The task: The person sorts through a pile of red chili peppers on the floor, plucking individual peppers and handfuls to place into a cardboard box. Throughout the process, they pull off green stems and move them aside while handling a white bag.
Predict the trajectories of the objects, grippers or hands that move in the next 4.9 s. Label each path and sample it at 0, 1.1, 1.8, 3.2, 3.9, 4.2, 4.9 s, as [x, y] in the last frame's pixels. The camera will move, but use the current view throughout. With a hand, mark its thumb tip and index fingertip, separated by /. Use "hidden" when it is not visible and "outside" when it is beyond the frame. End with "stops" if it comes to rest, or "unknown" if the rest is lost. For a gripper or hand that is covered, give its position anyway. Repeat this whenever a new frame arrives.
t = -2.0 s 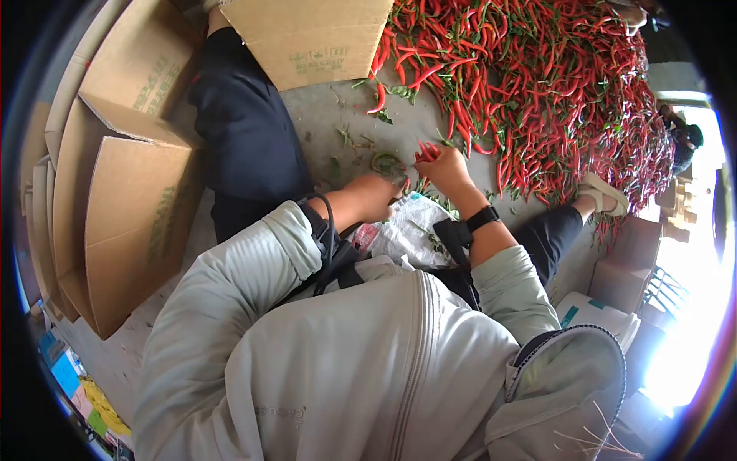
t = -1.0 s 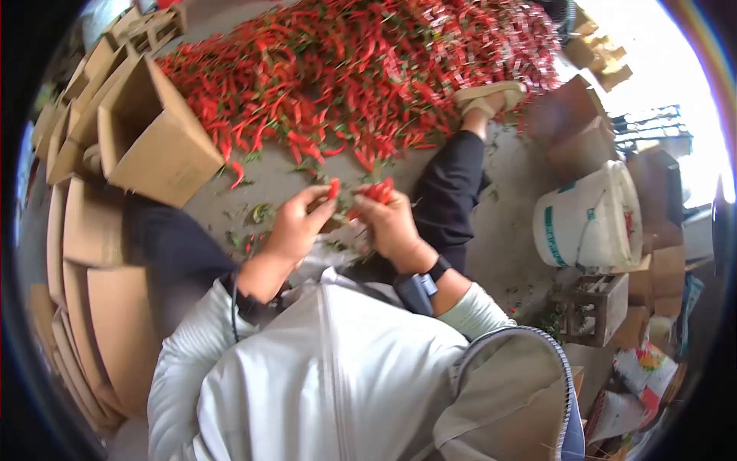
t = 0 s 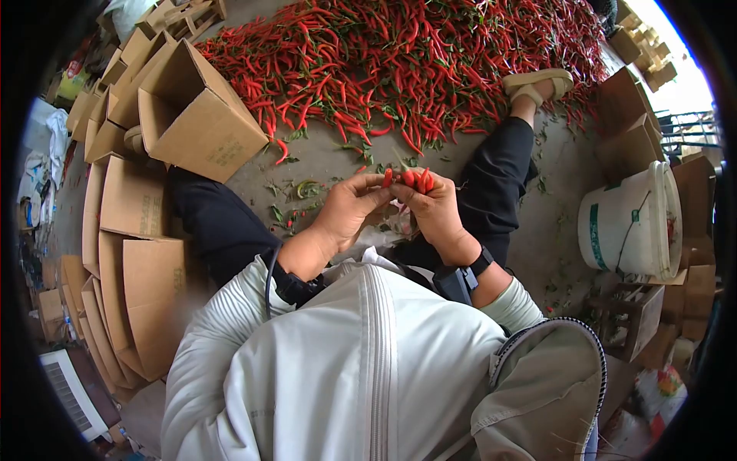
handful of red chili peppers: [418, 181] [493, 157] [338, 155] hidden hidden hidden hidden
curved red chili pepper: [283, 151] [283, 151] [283, 151] [283, 151] [279, 144] [306, 144] [326, 196]
left hand: [388, 191]/[393, 181] [389, 184]/[390, 172] [343, 178]/[337, 156] [278, 173]/[277, 170] [288, 199]/[295, 189] [290, 205]/[296, 196] [314, 179]/[319, 174]
right hand: [396, 184]/[396, 179] [500, 132]/[492, 137] [371, 129]/[328, 136] [348, 152]/[349, 140] [287, 155]/[280, 148] [306, 156]/[299, 152] [332, 203]/[326, 196]

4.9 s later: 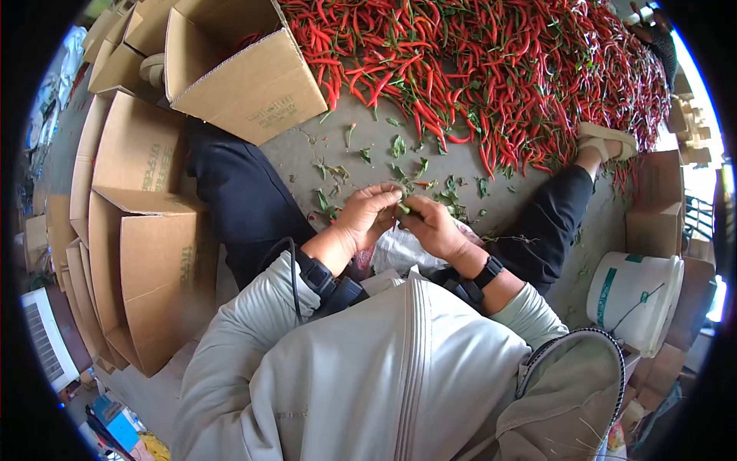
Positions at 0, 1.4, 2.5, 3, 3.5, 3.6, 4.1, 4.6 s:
curved red chili pepper: [397, 205] [362, 164] [360, 166] [357, 166] [384, 191] [388, 192] [362, 166] [356, 161]
red chili pepper: hidden hidden [410, 98] [441, 121] [611, 202] hidden hidden hidden
left hand: [398, 189]/[402, 183] [365, 165]/[372, 162] [364, 167]/[368, 168] [364, 168]/[362, 173] [391, 194]/[388, 200] [395, 196]/[397, 199] [371, 167]/[376, 173] [359, 160]/[367, 163]
right hand: [406, 218]/[400, 207] [447, 155]/[450, 131] [411, 102]/[418, 93] [435, 131]/[439, 127] [592, 219]/[592, 212] [644, 239]/[643, 238] [546, 169]/[544, 159] [458, 161]/[461, 150]

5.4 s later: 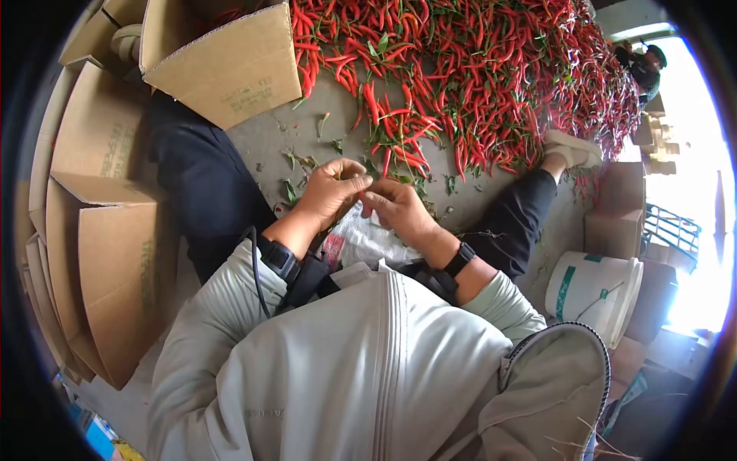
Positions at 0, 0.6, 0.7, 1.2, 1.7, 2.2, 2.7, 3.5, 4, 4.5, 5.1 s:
bunch of red chili peppers with stems: [355, 194] [365, 175] [360, 175] [366, 185] [363, 173] [355, 177] [500, 196] [446, 197] [358, 147] [390, 161] [364, 165]
red chili pepper: hidden hidden hidden hidden hidden [430, 121] [569, 233] hidden hidden hidden hidden
left hand: [364, 174]/[363, 173] [353, 157]/[364, 172] [356, 160]/[362, 175] [360, 160]/[371, 160] [371, 167]/[373, 165] [365, 171]/[360, 173] [517, 168]/[505, 181] [460, 166]/[453, 173] [363, 125]/[358, 134] [410, 163]/[405, 160] [368, 140]/[363, 143]
right hand: [367, 197]/[365, 201] [367, 189]/[373, 178] [363, 192]/[366, 181] [369, 163]/[368, 151] [426, 161]/[430, 160] [433, 138]/[436, 132] [577, 230]/[576, 230] [535, 180]/[531, 172] [408, 174]/[423, 163] [403, 177]/[412, 166] [449, 183]/[457, 184]

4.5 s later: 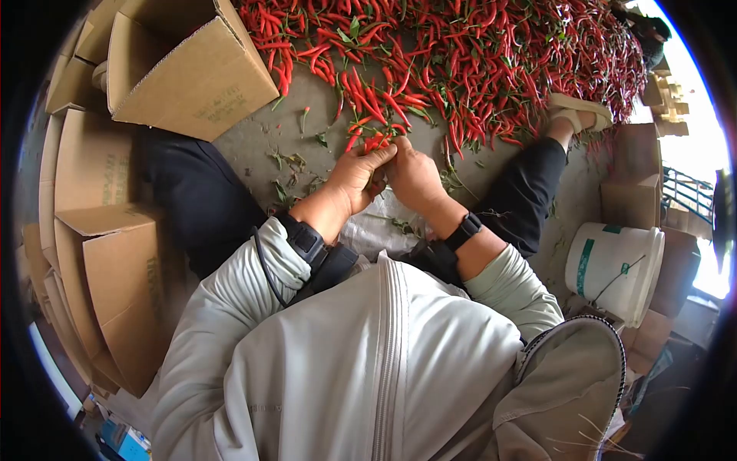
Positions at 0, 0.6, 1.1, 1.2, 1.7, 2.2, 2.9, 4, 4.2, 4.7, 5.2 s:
bunch of red chili peppers with stems: [371, 148] [342, 157] [319, 153] [320, 147] [316, 146] [327, 154] [303, 141] [138, 37] [154, 21] hidden hidden
dark red chili pepper: hidden [448, 149] [339, 130] [336, 138] hidden hidden hidden hidden hidden hidden hidden
left hand: [390, 147]/[386, 145] [342, 130]/[337, 134] [331, 136]/[327, 134] [333, 133]/[328, 130] [328, 136]/[324, 134] [338, 139]/[339, 136] [293, 119]/[299, 119] [113, 10]/outside [139, 13]/[136, 21] [278, 113]/[288, 107] [307, 130]/[312, 129]
right hand: [388, 163]/[397, 150] [446, 162]/[455, 162] [352, 155]/[353, 141] [339, 157]/[340, 143] [381, 111]/[395, 103] [338, 149]/[347, 137] [338, 157]/[339, 162] [413, 228]/[410, 209] [415, 229]/[411, 212] [420, 160]/[424, 156] [388, 137]/[397, 140]

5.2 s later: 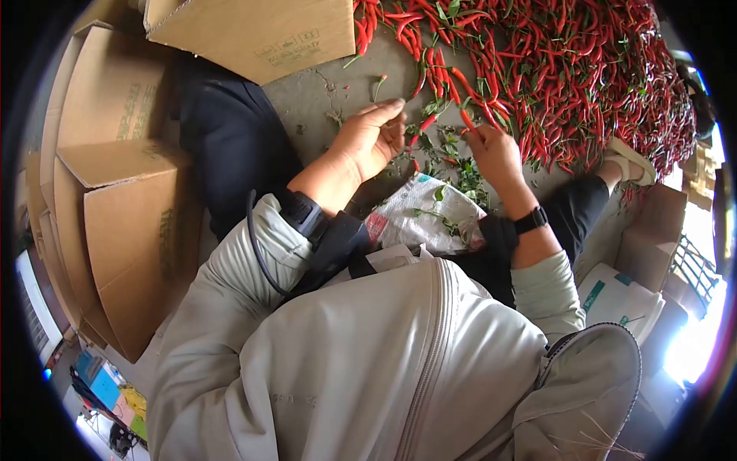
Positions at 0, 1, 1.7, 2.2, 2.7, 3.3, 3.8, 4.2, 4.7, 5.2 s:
orange-red chili pepper: [469, 121] [482, 138] [499, 139] [512, 141] [457, 155] [406, 170] [378, 163] [389, 130] [372, 113] [387, 147]
left hand: [392, 104]/[397, 105] [491, 65]/[506, 96] [460, 155]/[453, 141] [568, 96]/[561, 98] [539, 87]/[526, 81] [443, 110]/[431, 78] [410, 117]/[414, 118] [407, 111]/[410, 115] [386, 98]/[387, 104] [407, 147]/[403, 148]
right hand: [468, 136]/[474, 141] [405, 335]/[414, 324] [428, 348]/[450, 356] [494, 336]/[543, 319] [417, 300]/[423, 269] [412, 239]/[411, 223] [464, 87]/[470, 81] [405, 145]/[410, 129] [448, 102]/[456, 102] [576, 191]/[575, 189]

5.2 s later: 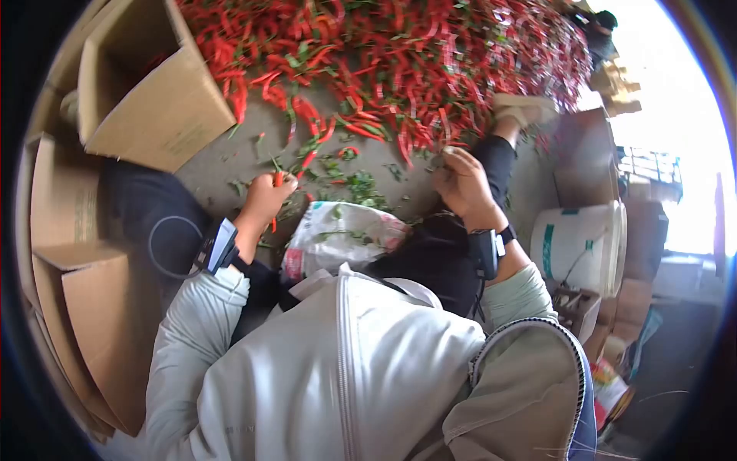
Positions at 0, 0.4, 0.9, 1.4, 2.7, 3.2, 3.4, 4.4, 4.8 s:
orange-red chili pepper: [278, 190] [503, 241] [490, 259] [290, 185] [329, 179] hidden hidden hidden hidden
red chili pepper: hidden hidden hidden [361, 120] [384, 167] hidden hidden hidden hidden
small bunch of red chili peppers: hidden hidden hidden hidden hidden [290, 192] [268, 192] [288, 131] [256, 149]
left hand: [292, 184]/[291, 186] [504, 257]/[504, 244] [496, 278]/[487, 271] [310, 180]/[308, 181] [350, 172]/[346, 174] [293, 165]/[291, 170] [262, 155]/[264, 164] [302, 135]/[297, 133] [265, 135]/[263, 134]
right hand: [447, 153]/[445, 152] [582, 194]/[579, 198] [557, 180]/[557, 176] [358, 137]/[361, 126] [364, 172]/[367, 168] [339, 190]/[333, 156] [341, 163]/[337, 149] [352, 146]/[353, 151] [313, 99]/[325, 97]

